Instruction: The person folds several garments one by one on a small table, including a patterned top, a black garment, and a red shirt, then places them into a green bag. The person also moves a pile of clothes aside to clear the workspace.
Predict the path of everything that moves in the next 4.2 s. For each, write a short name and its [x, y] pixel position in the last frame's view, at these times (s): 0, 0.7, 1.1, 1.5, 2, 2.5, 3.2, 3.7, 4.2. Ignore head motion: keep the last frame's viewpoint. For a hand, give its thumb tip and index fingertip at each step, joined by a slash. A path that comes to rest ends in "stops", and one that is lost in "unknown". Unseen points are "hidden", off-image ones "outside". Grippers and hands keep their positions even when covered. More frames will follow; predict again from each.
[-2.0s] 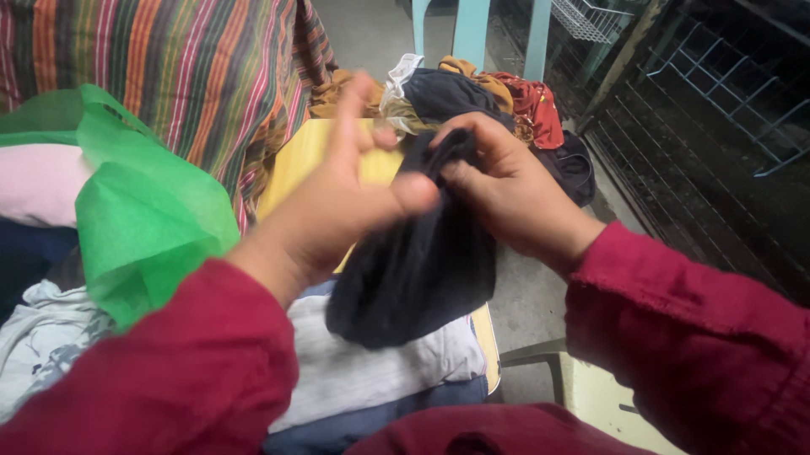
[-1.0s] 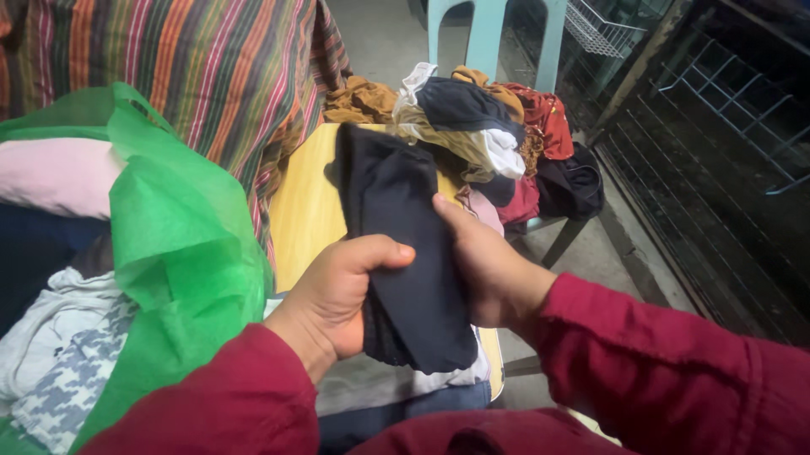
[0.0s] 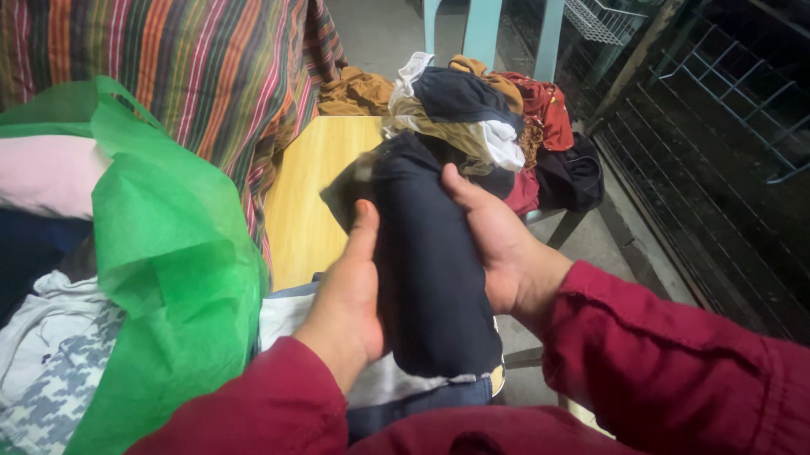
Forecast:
black rolled garment: [424, 253] [418, 264] [424, 263] [417, 276] [420, 278] [399, 262] [400, 239] [406, 237] [413, 249]
left hand: [361, 203]/[414, 221] [346, 207]/[404, 231] [374, 205]/[401, 212] [370, 200]/[414, 217] [374, 196]/[425, 222] [366, 196]/[391, 201] [356, 183]/[391, 200] [384, 171]/[424, 178] [405, 180]/[430, 173]
right hand: [448, 164]/[394, 201] [433, 182]/[399, 215] [422, 174]/[394, 200] [443, 177]/[392, 210] [449, 198]/[406, 228] [425, 190]/[388, 214] [408, 181]/[418, 194] [421, 174]/[410, 188] [455, 168]/[411, 181]

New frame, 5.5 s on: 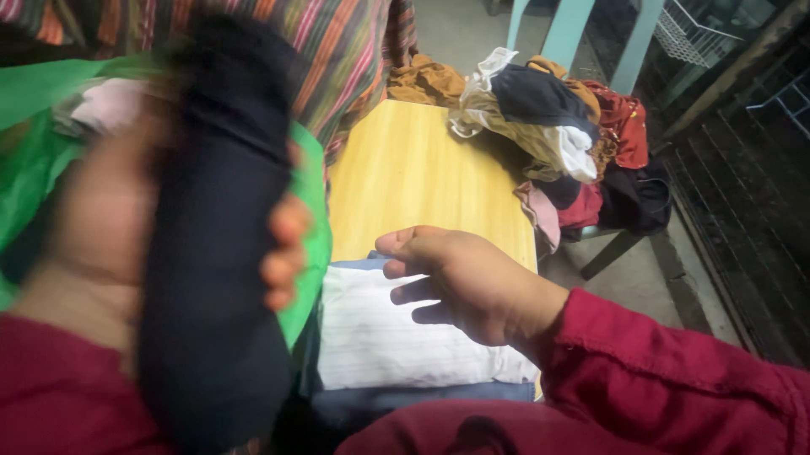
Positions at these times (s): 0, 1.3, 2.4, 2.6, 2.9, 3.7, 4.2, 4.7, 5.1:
black rolled garment: [218, 240] [196, 233] [217, 236] [223, 250] [235, 242] [240, 280] [229, 249] [235, 243] [223, 248]
green bag: [108, 190] [118, 239] [131, 229] [130, 230] [138, 234] [156, 233] [143, 234] [148, 230] [178, 212]
left hand: [165, 89]/[288, 155] [154, 121]/[238, 174] [204, 158]/[213, 191] [251, 181]/[222, 177] [260, 206]/[201, 162] [291, 244]/[255, 199] [300, 268]/[288, 196] [308, 292]/[290, 208] [294, 249]/[282, 188]
right hand: [404, 246]/[382, 247] [312, 238]/[326, 172] [329, 241]/[350, 217] [319, 240]/[303, 249] [321, 253]/[307, 263] [309, 255]/[301, 260] [309, 240]/[294, 247] [318, 250]/[304, 258] [435, 285]/[430, 280]

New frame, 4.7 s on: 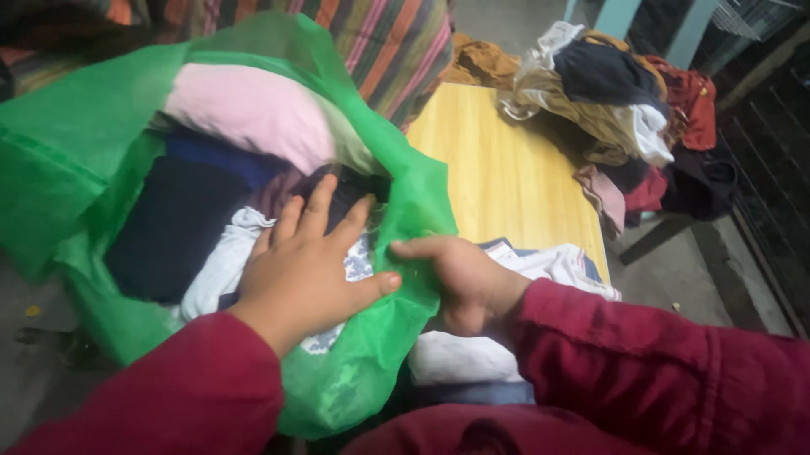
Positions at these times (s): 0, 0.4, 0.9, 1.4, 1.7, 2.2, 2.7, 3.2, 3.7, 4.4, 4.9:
black rolled garment: [316, 234] [303, 240] [285, 247] stops
green bag: [240, 221] [258, 207] stops
white striped garment: [494, 322] [494, 322] [536, 329] [523, 303] [543, 282] [542, 317] [528, 279] [531, 298] [526, 294] [543, 286] [525, 292]
left hand: [395, 287]/[369, 197] [390, 242]/[377, 176] [545, 321]/[578, 298] [482, 374]/[465, 300] [485, 292]/[498, 273] [496, 223]/[515, 199] [441, 294]/[445, 290] [474, 347]/[468, 296] [461, 366]/[463, 305] [576, 244]/[555, 181] [484, 277]/[457, 245]
right hand: [401, 241]/[382, 250] [507, 278]/[495, 271] [514, 411]/[506, 332] [555, 319]/[542, 284] [576, 294]/[563, 268] [510, 328]/[505, 272] [584, 326]/[564, 271] [511, 377]/[486, 291] [489, 296]/[497, 253] [516, 262]/[521, 231] [598, 266]/[628, 243]

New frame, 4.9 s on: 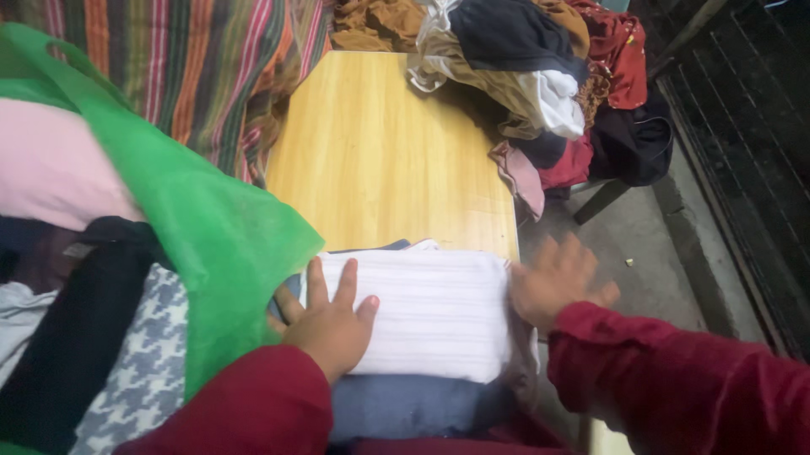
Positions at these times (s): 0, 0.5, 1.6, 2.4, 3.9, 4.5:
white striped garment: [418, 313] [413, 311] [416, 296] [464, 269] stops
black, white and tan garment: [500, 61] [500, 61] [500, 61] [500, 61] [439, 172] [412, 186]
left hand: [375, 299]/[351, 261] [366, 302]/[356, 267] [365, 301]/[351, 264] [367, 382]/[384, 277] [353, 182]/[332, 139] [400, 270]/[375, 223]
right hand: [511, 268]/[548, 237] [464, 300]/[460, 261] [431, 348]/[391, 314] [508, 164]/[509, 124] [463, 316]/[423, 289] [437, 317]/[418, 304]

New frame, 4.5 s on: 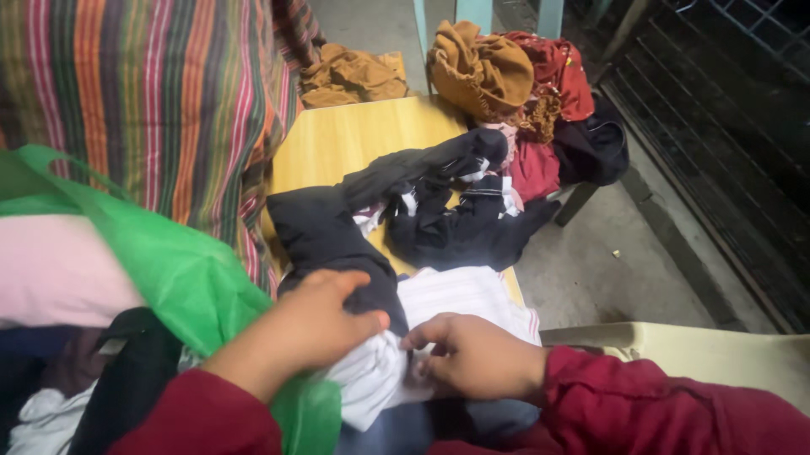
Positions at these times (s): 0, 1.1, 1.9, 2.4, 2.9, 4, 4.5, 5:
black, white and tan garment: [386, 240] [430, 185] [448, 173] [448, 173] [448, 173] [448, 173] [485, 241] [443, 200]
bunch of mustard and red patterned clothes: [506, 78] [506, 78] [505, 71] [493, 96] [387, 178] [372, 320] stops
pink floral garment: [504, 142] [504, 142] [504, 142] [504, 142] [508, 96] [433, 170] [402, 211] [420, 164]
left hand: [381, 322]/[357, 277] [431, 237]/[409, 192] [438, 234]/[410, 174] [435, 139]/[417, 163] [346, 200]/[351, 213] [413, 185]/[410, 170] [376, 181]/[369, 168] [464, 108]/[446, 94]
right hand: [422, 364]/[404, 352] [518, 168]/[540, 120] [506, 144]/[504, 130] [483, 162]/[465, 150] [500, 133]/[498, 141] [448, 247]/[421, 240] [465, 190]/[466, 172] [440, 149]/[418, 144]

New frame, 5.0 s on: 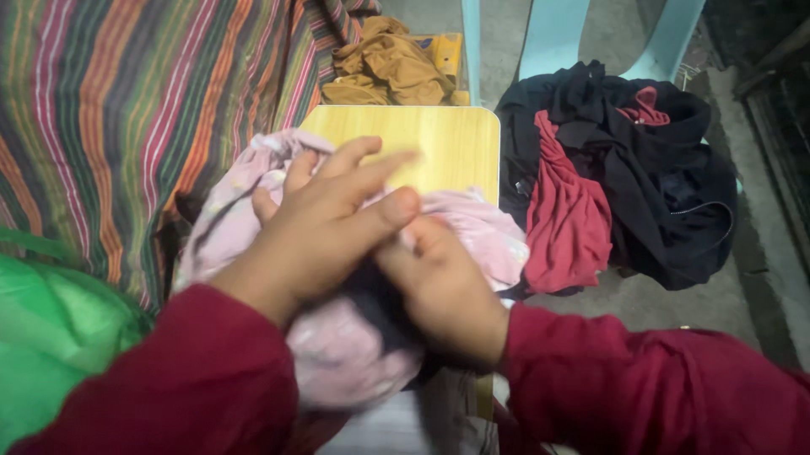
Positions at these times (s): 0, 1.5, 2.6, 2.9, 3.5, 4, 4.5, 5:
black, white and tan garment: [386, 310] hidden [424, 317] [424, 317] [424, 317] hidden hidden hidden
pink floral garment: [342, 278] outside stops
red shirt: [564, 215] [442, 215] [320, 235] [229, 276] [177, 339] outside [159, 430] outside
left hand: [418, 208]/[418, 158] [355, 270]/[347, 205] [179, 248]/[223, 201] outside/[53, 235] outside outside outside outside
right hand: [382, 251]/[361, 230] [370, 327]/[313, 294] [439, 278]/[441, 207] [371, 298]/[376, 276] [297, 394]/[284, 406] outside outside [322, 394]/[310, 396]

